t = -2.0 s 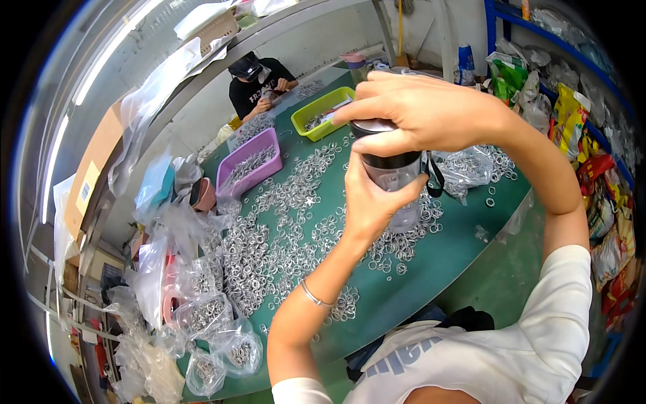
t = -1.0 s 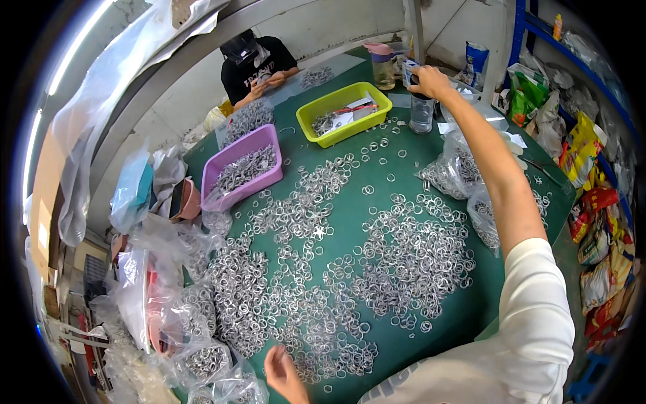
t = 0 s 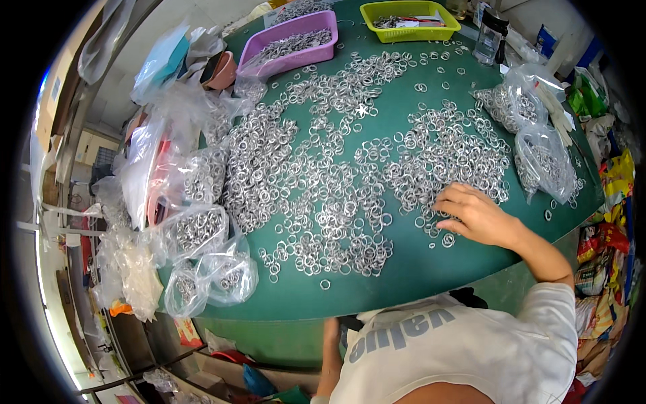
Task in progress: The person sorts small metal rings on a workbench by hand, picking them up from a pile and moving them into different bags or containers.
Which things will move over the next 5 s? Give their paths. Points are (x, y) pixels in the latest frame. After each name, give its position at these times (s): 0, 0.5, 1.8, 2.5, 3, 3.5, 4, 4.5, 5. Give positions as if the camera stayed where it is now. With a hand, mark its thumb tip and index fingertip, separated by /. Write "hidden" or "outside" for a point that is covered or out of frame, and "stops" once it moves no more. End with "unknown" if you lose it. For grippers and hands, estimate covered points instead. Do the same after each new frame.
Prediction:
small bunch of metal rings: hidden hidden hidden (378, 288) (371, 230) (359, 261) (368, 234) (367, 251) (223, 205)
few small metal rings: hidden hidden hidden hidden hidden hidden hidden (340, 276) (326, 285)
left hand: (333, 310)/(337, 307) (345, 297)/(348, 292) (371, 273)/(379, 253) (299, 257)/(291, 238) (332, 269)/(332, 254) (347, 260)/(359, 252) (338, 263)/(348, 252) (335, 266)/(342, 253) (321, 275)/(327, 263)
right hand: (441, 228)/(440, 212) (428, 207)/(427, 192) (393, 220)/(375, 212) (381, 312)/(366, 294) (366, 247)/(360, 229) (356, 268)/(354, 257) (352, 245)/(353, 243) (367, 246)/(354, 239) (214, 201)/(216, 199)

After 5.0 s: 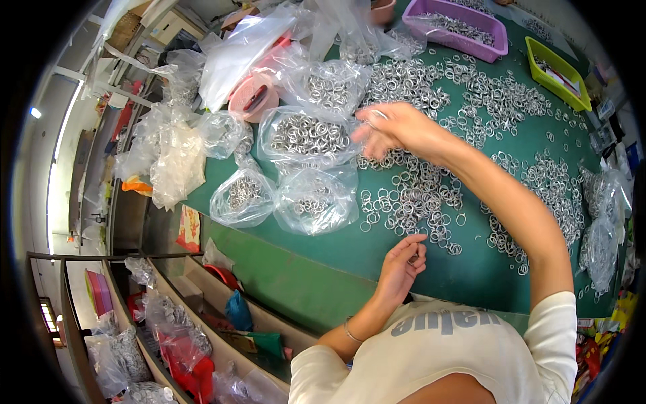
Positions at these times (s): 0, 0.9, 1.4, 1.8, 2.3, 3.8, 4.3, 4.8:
handful of metal rings: hidden (482, 218) (490, 196) (465, 179) (463, 178) (518, 170) hidden hidden
few small metal rings: (414, 257) hidden hidden hidden (407, 180) hidden hidden hidden
left hand: (416, 245)/(424, 236) (437, 239)/(436, 211) (416, 225)/(422, 211) (434, 188)/(436, 172) (416, 175)/(417, 169) (464, 165)/(467, 148) (450, 254)/(470, 241) (408, 212)/(397, 187)
right hand: (369, 117)/(357, 116) (469, 213)/(467, 205) (495, 181)/(488, 185) (457, 177)/(459, 171) (454, 174)/(462, 173) (507, 157)/(509, 166) (490, 196)/(486, 186) (491, 228)/(482, 209)

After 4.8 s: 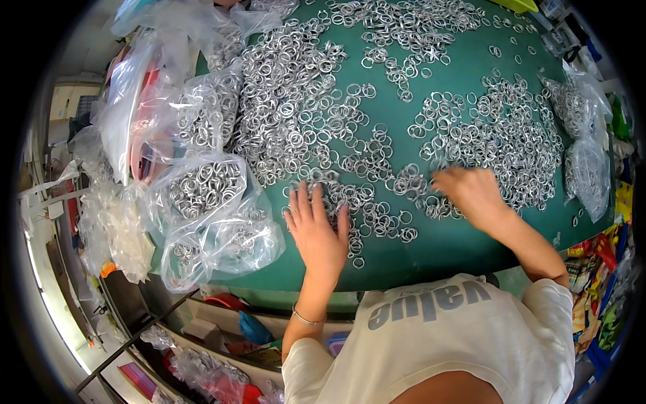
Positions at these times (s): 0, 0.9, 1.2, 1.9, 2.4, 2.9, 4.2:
handful of metal rings: hidden hidden hidden hidden hidden (411, 184) (469, 145)
few small metal rings: hidden hidden (317, 224) hidden hidden (344, 239) hidden
left hand: (342, 208)/(318, 186) (374, 171)/(380, 154) (326, 224)/(331, 209) (394, 235)/(398, 213) (333, 191)/(324, 180) (341, 236)/(343, 225) (369, 252)/(366, 242)
right hand: (448, 188)/(429, 170) (428, 158)/(426, 152) (402, 194)/(391, 185) (401, 193)/(383, 183) (349, 189)/(346, 178) (390, 161)/(402, 175) (467, 153)/(465, 137)

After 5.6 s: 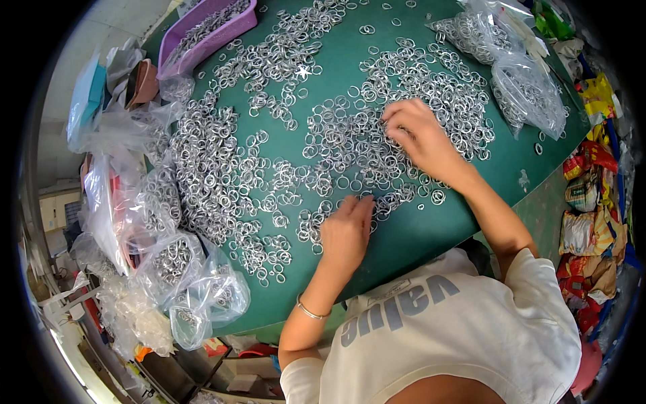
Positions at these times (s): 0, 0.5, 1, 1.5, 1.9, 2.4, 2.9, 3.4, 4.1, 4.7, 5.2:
handful of metal rings: (404, 131) (423, 130) hidden hidden hidden (458, 157) (450, 156) (468, 153) (492, 149) (491, 140) (482, 147)
few small metal rings: hidden hidden (335, 190) (318, 191) (334, 195) (356, 202) (284, 198) (299, 199) hidden hidden (442, 161)
left hand: (369, 206)/(369, 197) (351, 166)/(349, 158) (353, 178)/(359, 175) (328, 180)/(324, 170) (392, 174)/(390, 167) (362, 172)/(370, 175) (295, 179)/(297, 177) (307, 182)/(306, 173) (422, 139)/(426, 122) (431, 144)/(432, 134) (461, 157)/(457, 154)
right hand: (391, 132)/(389, 132) (401, 137)/(403, 136) (406, 148)/(403, 144) (415, 143)/(406, 135) (409, 180)/(419, 175) (451, 134)/(452, 150) (437, 160)/(438, 158) (429, 162)/(433, 151) (479, 141)/(470, 137) (481, 131)/(477, 136) (474, 139)/(469, 142)

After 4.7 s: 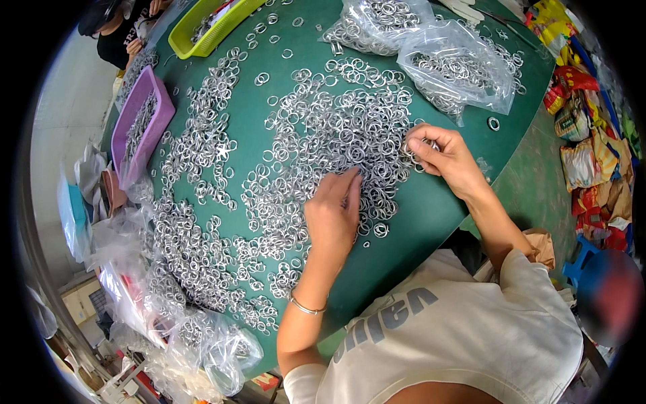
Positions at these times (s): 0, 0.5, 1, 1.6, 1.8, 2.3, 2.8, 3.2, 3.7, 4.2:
handful of metal rings: (424, 147) (412, 164) (456, 141) hidden hidden hidden hidden hidden hidden hidden
few small metal rings: hidden (371, 196) (349, 226) hidden hidden hidden hidden hidden hidden hidden
left hand: (356, 180)/(355, 170) (392, 183)/(387, 181) (368, 196)/(364, 197) (372, 166)/(369, 153) (355, 175)/(352, 165) (319, 196)/(318, 189) (336, 198)/(334, 191) (322, 212)/(321, 205) (303, 235)/(301, 228) (288, 249)/(287, 243)
right hand: (408, 143)/(407, 149) (398, 160)/(396, 163) (461, 119)/(450, 141) (410, 153)/(411, 138) (392, 197)/(389, 173) (411, 161)/(414, 143) (429, 145)/(433, 136) (431, 138)/(436, 131) (381, 178)/(383, 174) (352, 177)/(350, 156)

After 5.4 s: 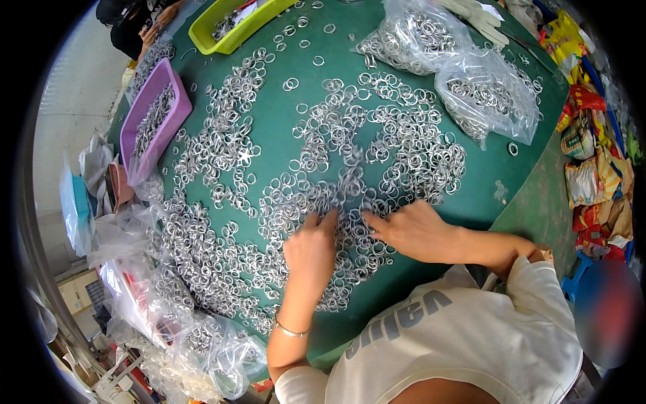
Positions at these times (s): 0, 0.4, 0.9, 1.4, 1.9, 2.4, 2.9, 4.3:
left hand: (332, 222)/(333, 214) (306, 250)/(303, 246) (333, 194)/(329, 186) (320, 217)/(321, 210) (327, 234)/(324, 219) (321, 172)/(318, 158) (304, 166)/(303, 160) (285, 168)/(282, 164)
right hand: (380, 234)/(375, 217) (396, 137)/(390, 125) (350, 173)/(344, 166) (398, 137)/(380, 136) (360, 208)/(361, 197) (353, 172)/(347, 155) (305, 111)/(309, 104) (295, 127)/(300, 126)

